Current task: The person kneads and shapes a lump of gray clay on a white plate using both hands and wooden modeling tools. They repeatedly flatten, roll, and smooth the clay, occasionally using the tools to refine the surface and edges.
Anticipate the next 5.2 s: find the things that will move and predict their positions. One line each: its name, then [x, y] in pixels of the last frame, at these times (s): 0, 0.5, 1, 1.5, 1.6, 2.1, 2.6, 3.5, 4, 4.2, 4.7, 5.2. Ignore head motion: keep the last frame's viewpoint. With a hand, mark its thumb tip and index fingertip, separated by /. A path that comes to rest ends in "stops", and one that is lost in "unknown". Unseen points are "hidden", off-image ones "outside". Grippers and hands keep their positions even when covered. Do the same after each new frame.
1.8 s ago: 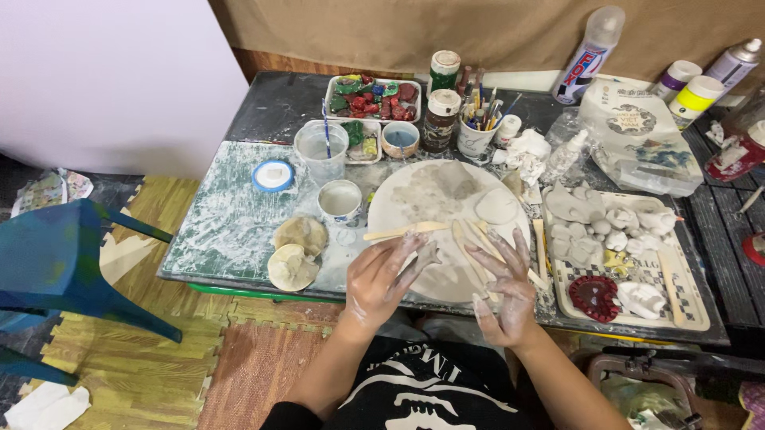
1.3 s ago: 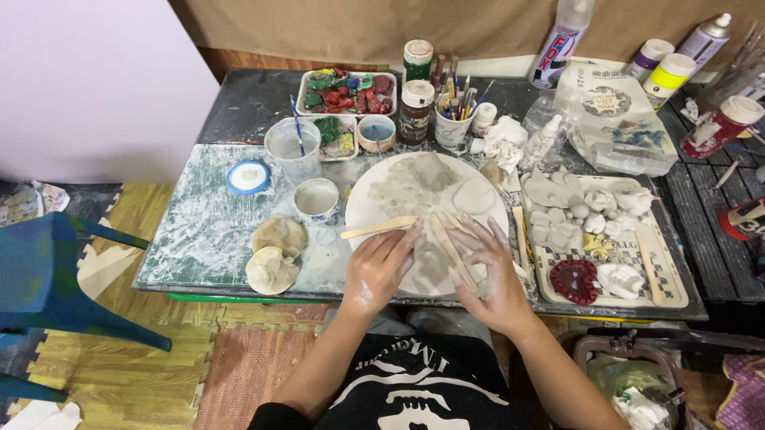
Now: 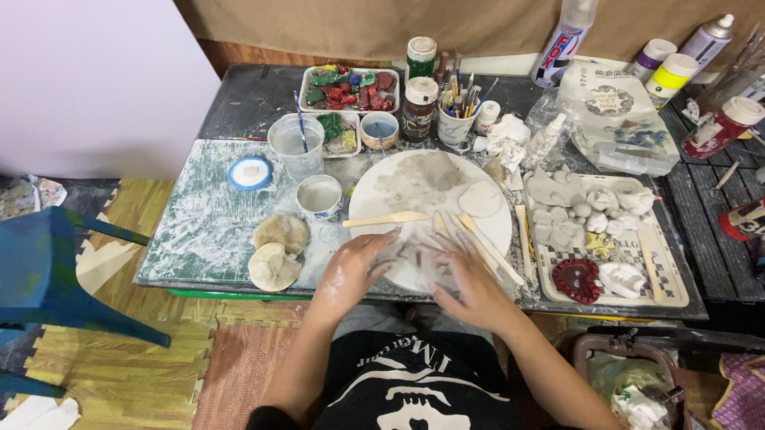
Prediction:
small gray clay piece: [409, 253] [406, 250] [392, 258] [394, 252] [389, 249] [393, 251] [393, 251] [392, 254] [389, 249] [390, 249] [403, 249] [412, 251]
left hand: [392, 267]/[396, 231] [410, 270]/[399, 222] [409, 272]/[392, 244] [407, 265]/[384, 233] [407, 264]/[387, 227] [414, 264]/[369, 211] [411, 266]/[369, 210] [402, 273]/[382, 221] [395, 271]/[376, 218] [384, 271]/[380, 236] [394, 267]/[392, 245] [395, 267]/[401, 249]
right hand: [429, 288]/[434, 267] [425, 294]/[425, 275] [341, 215]/[335, 197] [333, 204]/[331, 193] [370, 199]/[363, 186] [432, 277]/[419, 251] [433, 275]/[417, 259] [433, 272]/[420, 246] [434, 255]/[424, 222] [436, 249]/[428, 226] [419, 262]/[411, 240] [426, 265]/[421, 248]

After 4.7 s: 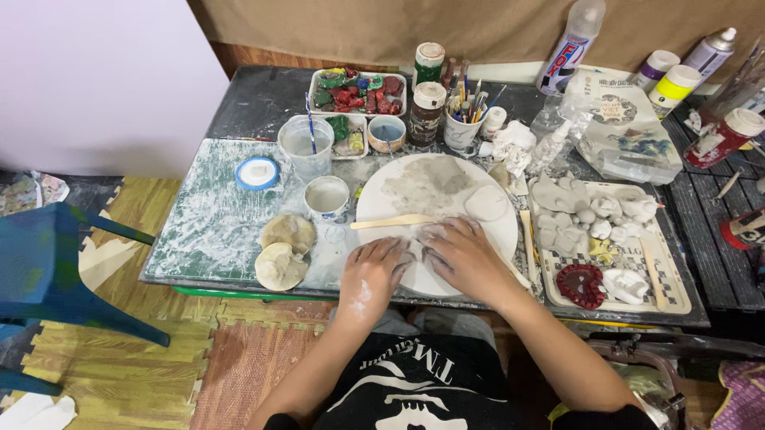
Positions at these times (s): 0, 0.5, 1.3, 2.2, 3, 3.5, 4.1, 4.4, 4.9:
small gray clay piece: [415, 250] [425, 252] [436, 239] [431, 229] [429, 245] [430, 245] [435, 248] [442, 248] [444, 247]
left hand: [406, 267]/[404, 245] [407, 267]/[413, 249] [424, 270]/[427, 233] [410, 247]/[419, 225] [428, 266]/[431, 237] [436, 262]/[443, 246] [444, 255]/[449, 235] [454, 256]/[461, 230] [455, 250]/[460, 231]
right hand: [431, 263]/[423, 241] [438, 266]/[433, 248] [448, 244]/[447, 230] [443, 239]/[441, 226] [442, 255]/[438, 239] [443, 265]/[436, 247] [437, 271]/[435, 239] [441, 269]/[435, 247] [443, 267]/[451, 251]

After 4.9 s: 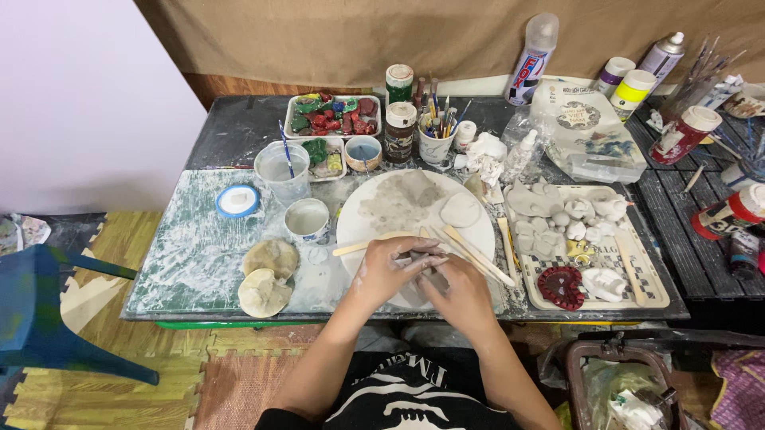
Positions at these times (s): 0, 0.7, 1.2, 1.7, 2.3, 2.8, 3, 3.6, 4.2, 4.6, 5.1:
left hand: [430, 263]/[434, 244] [412, 258]/[424, 254] [412, 254]/[422, 248] [411, 251]/[415, 226] [410, 252]/[413, 230] [412, 253]/[414, 228] [409, 250]/[407, 225] [409, 269]/[413, 251] [396, 268]/[400, 261] stops
right hand: [422, 281]/[428, 264] [415, 279]/[426, 283] [419, 276]/[427, 265] [420, 274]/[429, 263] [434, 277]/[438, 247] [425, 265]/[426, 246] [423, 268]/[425, 255] [434, 262]/[434, 252] [436, 261]/[427, 254] [429, 258]/[425, 249] [426, 260]/[420, 247]

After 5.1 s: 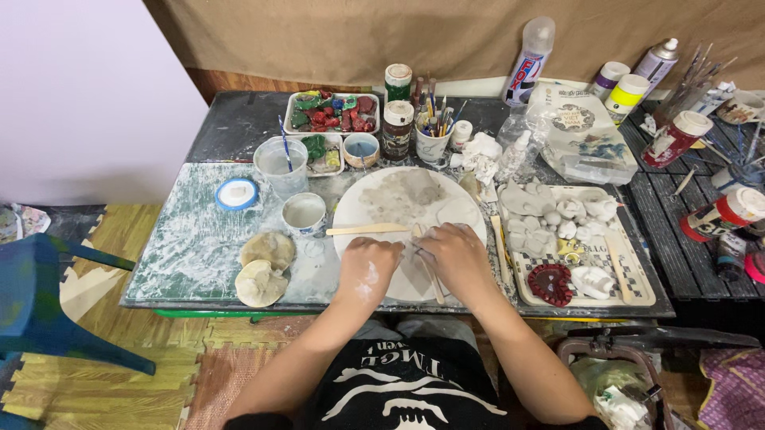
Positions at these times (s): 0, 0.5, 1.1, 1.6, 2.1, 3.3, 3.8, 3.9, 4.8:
small gray clay piece: [409, 248] [387, 259] [391, 262] [400, 256] [401, 255] [401, 256] [413, 255] [412, 255] [404, 257]
left hand: [391, 258]/[393, 256] [370, 274]/[377, 253] [403, 276]/[396, 238] [405, 274]/[394, 224] [406, 275]/[396, 227] [408, 274]/[398, 227] [407, 279]/[411, 256] [410, 278]/[415, 263] [402, 265]/[402, 243]
right hand: [422, 254]/[417, 241] [427, 291]/[425, 264] [442, 277]/[441, 254] [422, 263]/[419, 237] [414, 262]/[414, 245] [413, 267]/[412, 250] [422, 270]/[419, 255] [423, 271]/[419, 255] [421, 264]/[422, 243]

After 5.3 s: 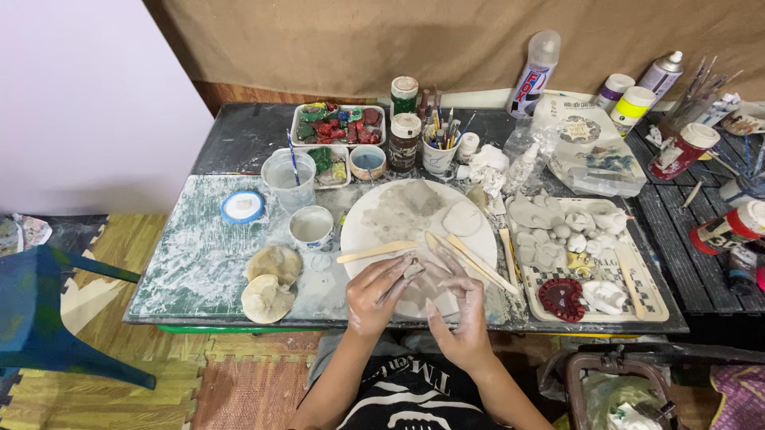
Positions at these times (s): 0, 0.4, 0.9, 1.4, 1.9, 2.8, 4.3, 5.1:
small gray clay piece: [412, 268] [406, 261] [408, 258] [403, 262] [397, 262] [399, 282] [407, 268] [407, 268]
left hand: [409, 278]/[406, 258] [403, 270]/[397, 258] [403, 272]/[397, 256] [403, 273]/[398, 262] [402, 273]/[392, 239] [408, 293]/[399, 265] [419, 280]/[405, 235] [419, 279]/[406, 239]
right hand: [432, 307]/[446, 283] [415, 302]/[417, 285] [425, 296]/[428, 268] [426, 300]/[427, 281] [446, 283]/[450, 261] [312, 248]/[318, 236] [437, 299]/[426, 271] [438, 294]/[436, 272]

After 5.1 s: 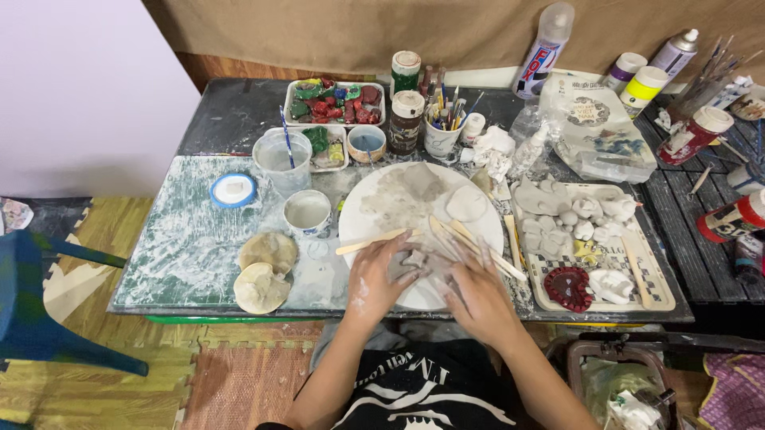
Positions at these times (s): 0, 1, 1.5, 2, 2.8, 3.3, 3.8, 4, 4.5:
small gray clay piece: [409, 260] [411, 261] [417, 263] [414, 263] [393, 254] [418, 255] [428, 254] [430, 252] [440, 257]
left hand: [421, 272]/[409, 231] [419, 277]/[411, 235] [421, 279]/[415, 240] [418, 278]/[413, 244] [409, 268]/[397, 225] [399, 253]/[419, 238] [420, 262]/[420, 238] [421, 260]/[421, 234] [429, 269]/[428, 251]
right hand: [442, 289]/[440, 265] [448, 290]/[458, 269] [438, 273]/[432, 254] [432, 267]/[432, 261] [468, 268]/[468, 243] [459, 287]/[466, 255] [446, 270]/[447, 248] [453, 269]/[447, 252] [461, 267]/[453, 250]

